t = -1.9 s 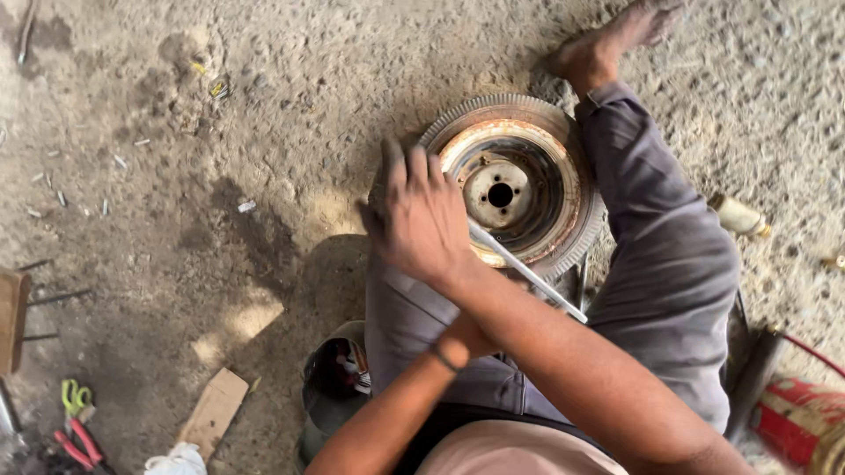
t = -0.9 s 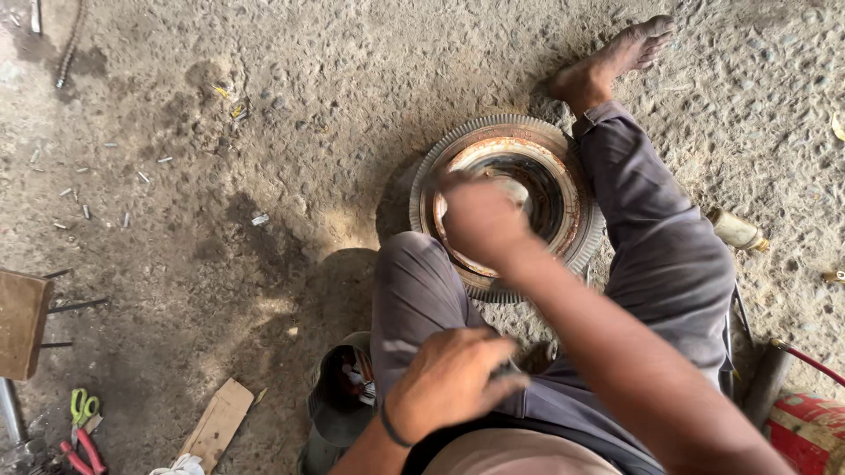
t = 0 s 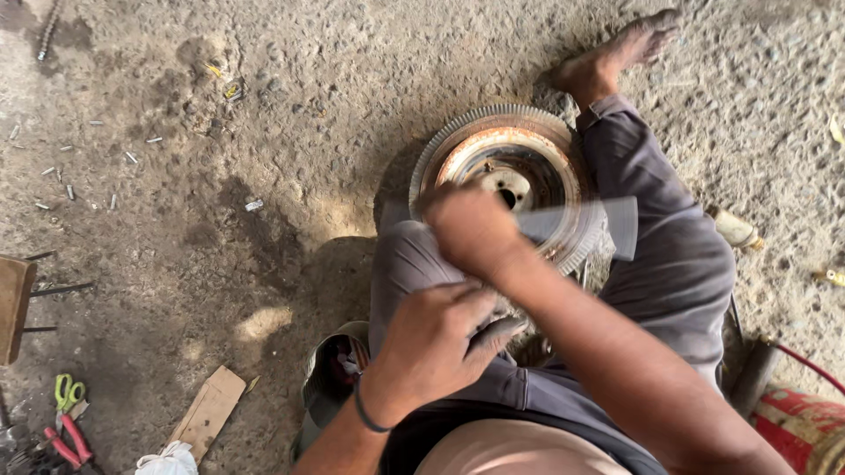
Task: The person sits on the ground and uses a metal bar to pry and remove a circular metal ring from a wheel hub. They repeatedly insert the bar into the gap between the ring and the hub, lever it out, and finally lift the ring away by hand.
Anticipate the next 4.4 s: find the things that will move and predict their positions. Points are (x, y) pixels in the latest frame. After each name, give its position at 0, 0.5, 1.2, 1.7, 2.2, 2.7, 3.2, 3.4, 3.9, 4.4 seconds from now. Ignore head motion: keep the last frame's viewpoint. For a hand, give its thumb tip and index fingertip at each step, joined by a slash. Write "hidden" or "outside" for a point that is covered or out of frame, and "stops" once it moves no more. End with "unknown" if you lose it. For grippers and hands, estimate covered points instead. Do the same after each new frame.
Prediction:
metal T-handle wrench bar: (508, 222) (466, 201) (527, 256) (473, 227) (495, 245) (500, 185) (456, 195) (443, 202) (480, 225) (492, 230)
left hand: (518, 333)/(498, 311) (443, 214)/(420, 201) (549, 267)/(556, 263) (479, 207)/(453, 201) (502, 238)/(494, 231) (519, 194)/(509, 206) (473, 185)/(479, 187) (447, 182)/(445, 205) (491, 210)/(496, 228) (399, 232)/(403, 218)
right hand: (458, 223)/(443, 214) (505, 333)/(493, 302) (428, 338)/(422, 296) (496, 331)/(475, 284) (429, 252)/(429, 229) (478, 225)/(493, 213) (656, 214)/(646, 232) (591, 243)/(603, 265) (602, 228)/(595, 244) (599, 246)/(600, 264)

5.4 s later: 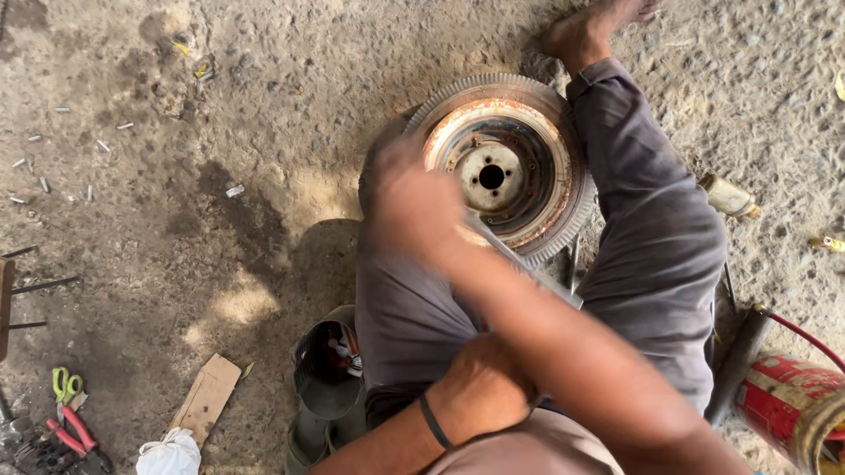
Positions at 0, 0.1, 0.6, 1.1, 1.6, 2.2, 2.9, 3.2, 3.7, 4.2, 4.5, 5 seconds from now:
metal T-handle wrench bar: (482, 235) (475, 243) (542, 247) (501, 211) (532, 244) (466, 191) (507, 236) (518, 247) (512, 208) (462, 198) (491, 221) (544, 265)
left hand: (529, 373)/(535, 360) (520, 403)/(525, 371) (568, 199)/(553, 189) (554, 447)/(532, 405) (549, 200)/(527, 196) (541, 347)/(532, 320) (508, 200)/(488, 192) (507, 257)/(518, 215) (526, 250)/(533, 218) (503, 210)/(494, 225) (526, 248)/(525, 223) (524, 233)/(526, 237)
right hand: (400, 194)/(411, 152) (366, 247)/(360, 196) (475, 408)/(496, 392) (420, 209)/(426, 206) (449, 413)/(482, 388) (460, 272)/(448, 259) outside outside (502, 171)/(533, 141) (501, 314)/(505, 296) (463, 198)/(482, 166) (470, 206)/(480, 199)

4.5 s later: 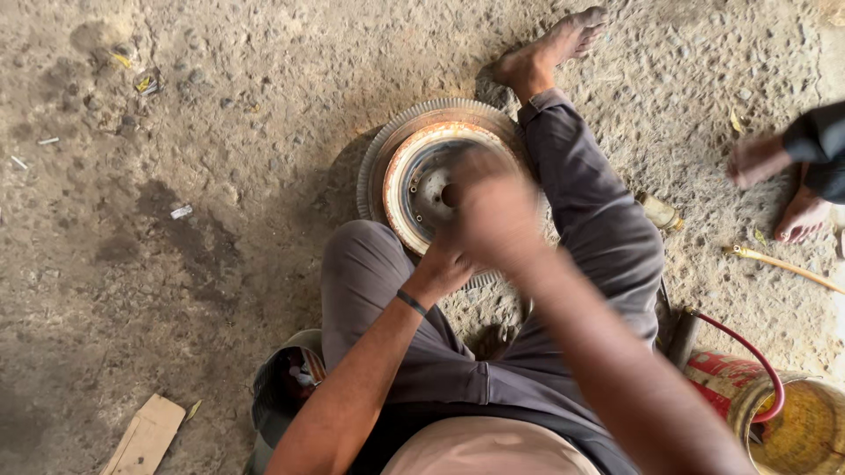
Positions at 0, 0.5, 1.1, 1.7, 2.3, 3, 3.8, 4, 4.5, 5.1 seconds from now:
metal T-handle wrench bar: (463, 229) (517, 266) (494, 240) (444, 246) (566, 232) (516, 239) (494, 219) (480, 228) (539, 220) (512, 233)
left hand: (500, 252)/(495, 228) (491, 239)/(493, 243) (485, 237)/(483, 234) (433, 246)/(441, 229) (469, 247)/(473, 243) (443, 250)/(464, 227) (472, 183)/(461, 167) (471, 176)/(448, 175) (515, 336)/(498, 297) (562, 207)/(540, 192)
right hand: (438, 207)/(454, 175) (451, 213)/(459, 205) (476, 279)/(504, 250) (452, 260)/(459, 243) (572, 256)/(573, 245) (518, 258)/(528, 254) (510, 253)/(530, 242) (525, 269)/(539, 262) (563, 179)/(570, 156) (516, 343)/(496, 317)

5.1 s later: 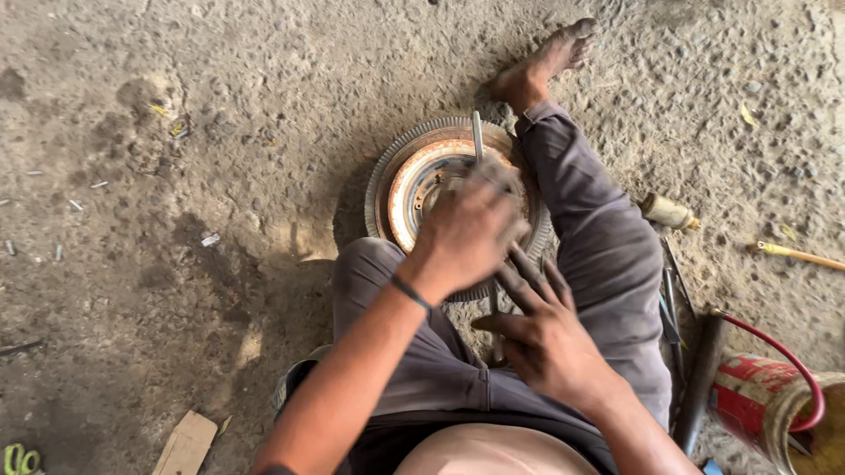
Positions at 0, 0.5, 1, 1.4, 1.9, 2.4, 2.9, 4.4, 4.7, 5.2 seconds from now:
metal T-handle wrench bar: (488, 244) (572, 270) (499, 244) (556, 253) (475, 250) (500, 260) (530, 264) (492, 257) (506, 248) (662, 290)
left hand: (528, 215)/(508, 204) (543, 364)/(517, 348) (495, 237)/(472, 218) (531, 332)/(509, 324) (471, 266)/(460, 261) (526, 247)/(510, 231) (534, 273)/(541, 271) (445, 242)/(446, 239) (451, 249)/(450, 243) (454, 251)/(452, 244)
right hand: (505, 350)/(485, 326) (476, 235)/(469, 222) (565, 328)/(551, 275) (458, 253)/(441, 231) (554, 275)/(555, 248) (415, 356)/(415, 335) (464, 323)/(458, 302) (495, 280)/(472, 272) (528, 274)/(501, 261) (679, 307)/(661, 281)

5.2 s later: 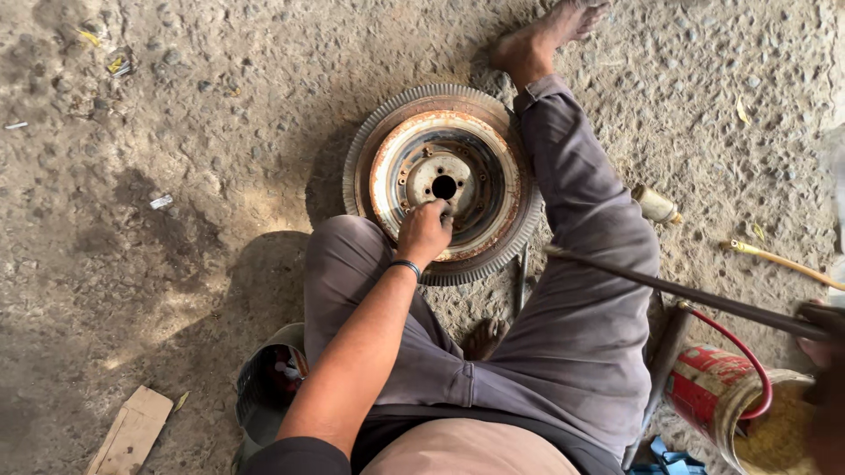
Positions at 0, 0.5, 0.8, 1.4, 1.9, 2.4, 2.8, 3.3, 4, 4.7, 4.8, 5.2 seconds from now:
metal T-handle wrench bar: (713, 300) (793, 310) (760, 354) (669, 368) (503, 292) stops
left hand: (451, 222)/(449, 214) (450, 229)/(447, 216) (405, 211)/(403, 214) (412, 220)/(410, 222) (402, 216)/(403, 217) (398, 192)/(398, 186) (419, 222)/(416, 223) (422, 219)/(414, 220) (386, 183)/(384, 178) (404, 169)/(407, 167) (417, 165)/(416, 171) (397, 161)/(397, 172)
right hand: (704, 311)/(691, 281) (670, 294)/(655, 264) (701, 332)/(687, 300) (587, 333)/(590, 323) (676, 253)/(676, 253) (470, 194)/(464, 193) (478, 204)/(476, 210) (452, 204)/(463, 203) (503, 150)/(494, 142) (476, 180)/(472, 183) (476, 187)/(471, 186) (482, 146)/(473, 144)

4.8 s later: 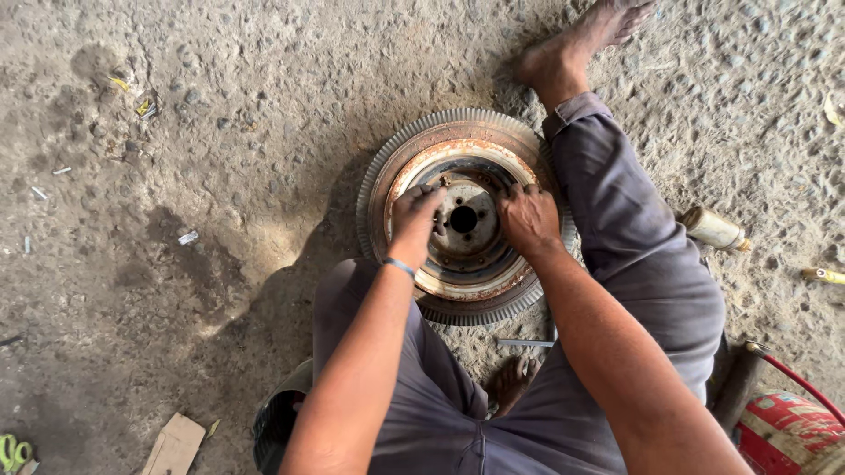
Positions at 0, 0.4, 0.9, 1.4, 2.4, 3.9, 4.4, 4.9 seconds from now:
small dirty plastic bottle with nozzle: (714, 230) (714, 230) (714, 230) (714, 230) (714, 230) (702, 230) (723, 310) (791, 364)
handful of small metal nuts: (437, 219) (439, 223) (440, 227) (442, 232) hidden (472, 294) (440, 274) hidden
left hand: (442, 193)/(442, 199) (424, 181)/(426, 191) (443, 187)/(438, 189) (438, 217)/(446, 219) (600, 277)/(604, 249) (486, 294)/(481, 286) (457, 266)/(453, 261) (417, 222)/(387, 204)
right hand: (511, 211)/(506, 208) (516, 171)/(506, 167) (488, 184)/(486, 172) (494, 183)/(490, 176) (573, 205)/(557, 206) (694, 250)/(714, 226) (711, 296)/(737, 281) (579, 202)/(601, 192)

